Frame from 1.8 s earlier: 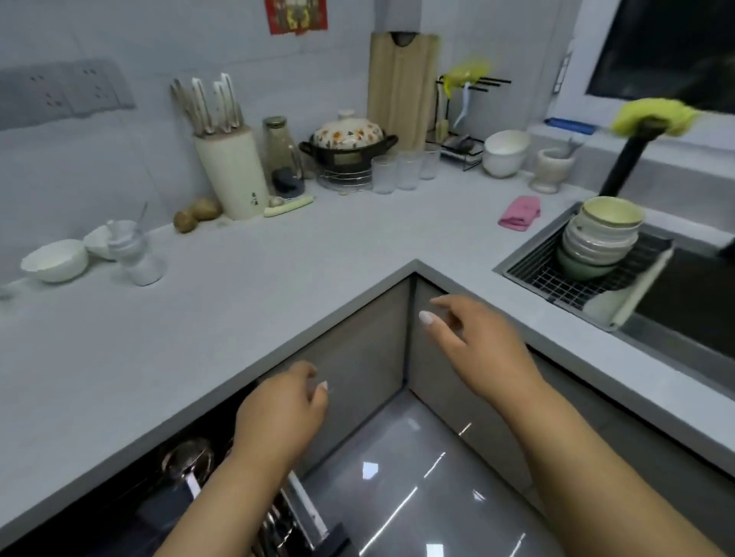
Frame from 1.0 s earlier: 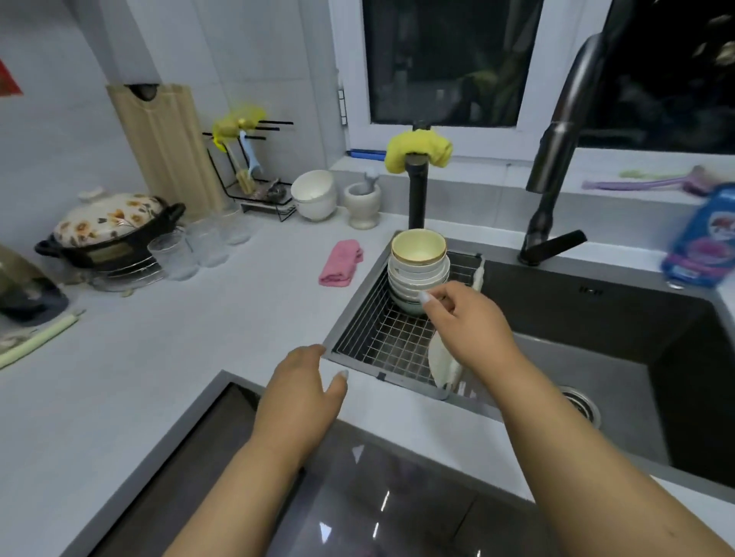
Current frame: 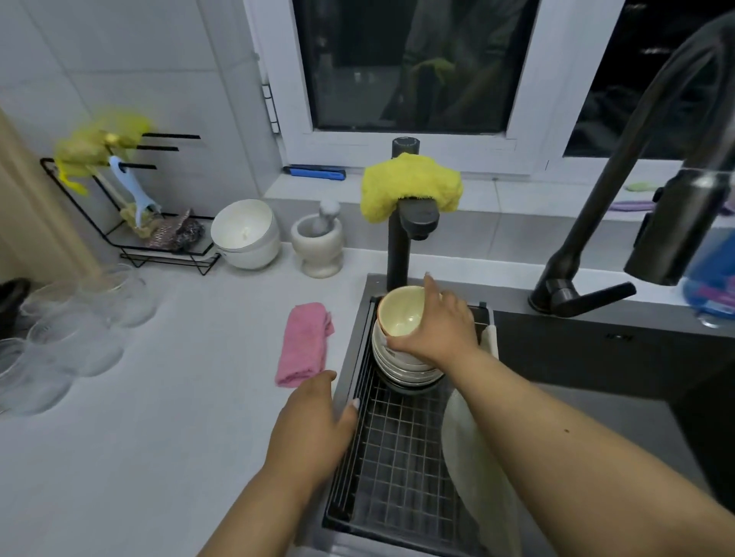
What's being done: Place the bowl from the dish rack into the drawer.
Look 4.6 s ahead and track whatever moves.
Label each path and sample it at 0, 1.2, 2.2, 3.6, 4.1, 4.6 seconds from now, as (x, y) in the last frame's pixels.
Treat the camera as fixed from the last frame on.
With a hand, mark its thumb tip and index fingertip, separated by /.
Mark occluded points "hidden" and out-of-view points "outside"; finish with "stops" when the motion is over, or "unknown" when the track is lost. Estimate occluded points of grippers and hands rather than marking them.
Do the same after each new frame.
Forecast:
yellow patterned bowl: (403, 312) (359, 509) hidden hidden hidden hidden
left hand: (356, 390)/(333, 357) (319, 539)/(333, 516) unknown
right hand: (383, 339)/(430, 272) (392, 466)/(380, 422) unknown

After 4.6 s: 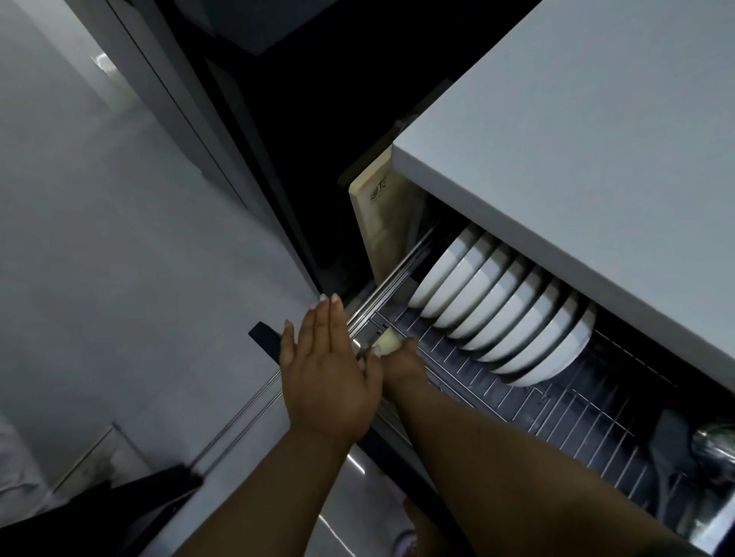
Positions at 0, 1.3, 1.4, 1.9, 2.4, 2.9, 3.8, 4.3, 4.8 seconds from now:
yellow patterned bowl: (387, 342) (382, 359) stops
left hand: (371, 345)/(331, 302) outside outside unknown

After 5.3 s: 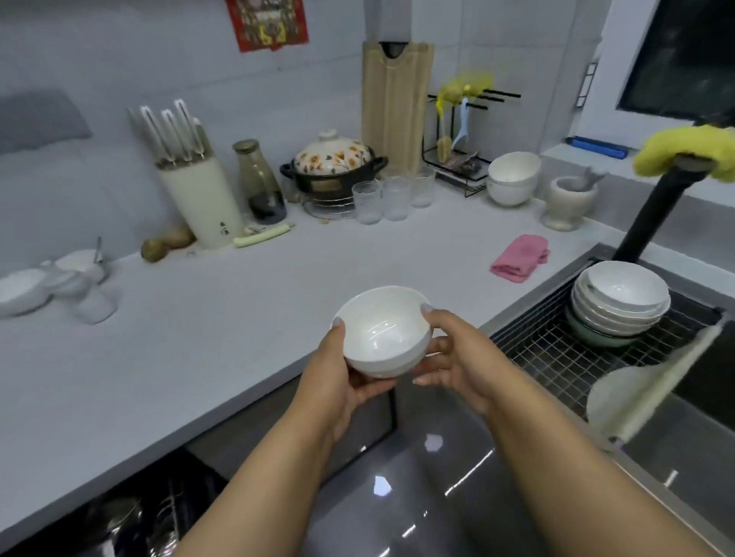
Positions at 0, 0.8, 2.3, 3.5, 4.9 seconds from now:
white ceramic bowl: (384, 331) outside outside outside outside
left hand: (341, 318)/(366, 322) outside outside outside outside
right hand: (419, 309)/(408, 323) outside outside outside outside

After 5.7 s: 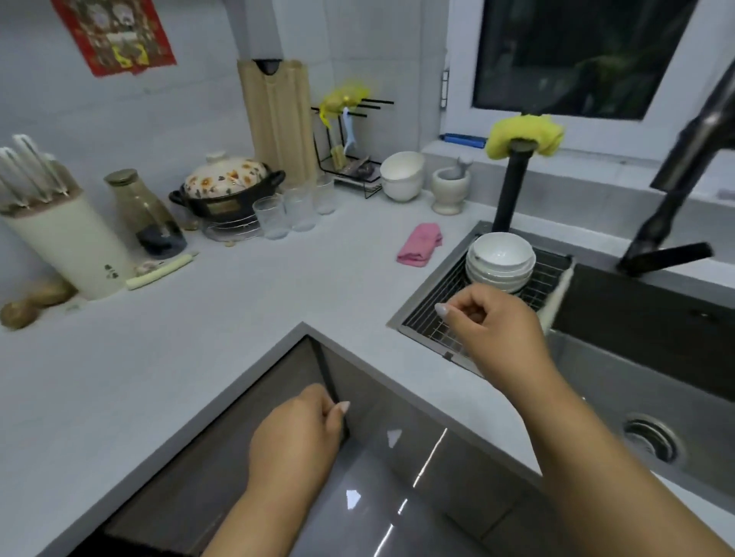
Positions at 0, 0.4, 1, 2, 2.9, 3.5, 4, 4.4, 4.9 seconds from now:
white ceramic bowl: (502, 253) (502, 253) (500, 247) (501, 229) (418, 280) (232, 407) outside hidden hidden
left hand: (345, 394)/(329, 418) (426, 321)/(410, 298) (438, 264)/(431, 253) (439, 246)/(439, 246) (388, 285)/(401, 288) (182, 434)/(214, 428) outside unknown
right hand: (439, 304)/(448, 320) (513, 276)/(513, 275) (516, 256)/(524, 271) (532, 237)/(533, 237) (453, 261)/(441, 270) (272, 358)/(261, 368) outside unknown

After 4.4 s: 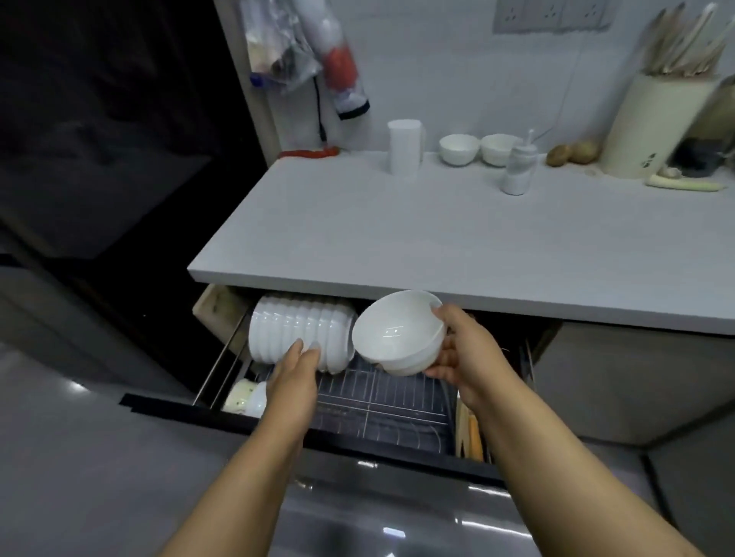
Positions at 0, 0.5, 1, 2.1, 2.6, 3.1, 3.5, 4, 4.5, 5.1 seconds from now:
white ceramic bowl: (399, 332) (297, 370) (289, 393) (280, 398) (278, 407) (278, 407) (278, 407) (278, 407) hidden hidden
left hand: (317, 341)/(304, 332) (218, 379)/(192, 369) (229, 365)/(199, 351) (232, 367)/(206, 356) (228, 363)/(205, 351) (252, 344)/(226, 319) (316, 330)/(292, 300) (499, 338)/(469, 293) outside outside
right hand: (433, 309)/(424, 317) (319, 351)/(322, 372) (284, 382)/(308, 384) (262, 402)/(298, 398) (272, 375)/(291, 383) (305, 315)/(315, 320) (380, 289)/(386, 297) (634, 314)/(631, 322) outside outside

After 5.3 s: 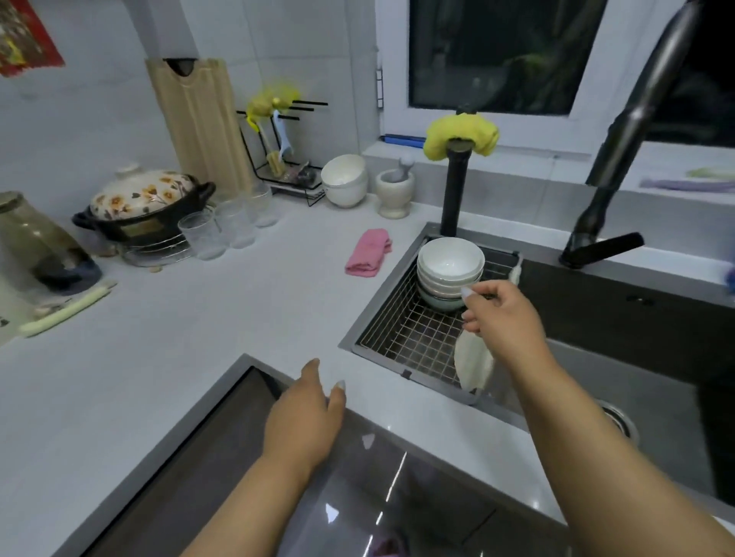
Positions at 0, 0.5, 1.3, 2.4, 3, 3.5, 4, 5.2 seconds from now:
white ceramic bowl: (450, 261) (450, 261) (452, 262) (436, 257) (403, 346) (224, 497) outside hidden
left hand: (339, 375)/(314, 348) (364, 313)/(354, 303) (379, 311)/(369, 294) (370, 276)/(376, 273) (364, 333)/(379, 333) (119, 546)/(184, 509) unknown
right hand: (462, 286)/(467, 287) (457, 259)/(463, 272) (463, 259)/(487, 263) (470, 253)/(472, 240) (445, 312)/(438, 324) (255, 446)/(231, 467) outside unknown

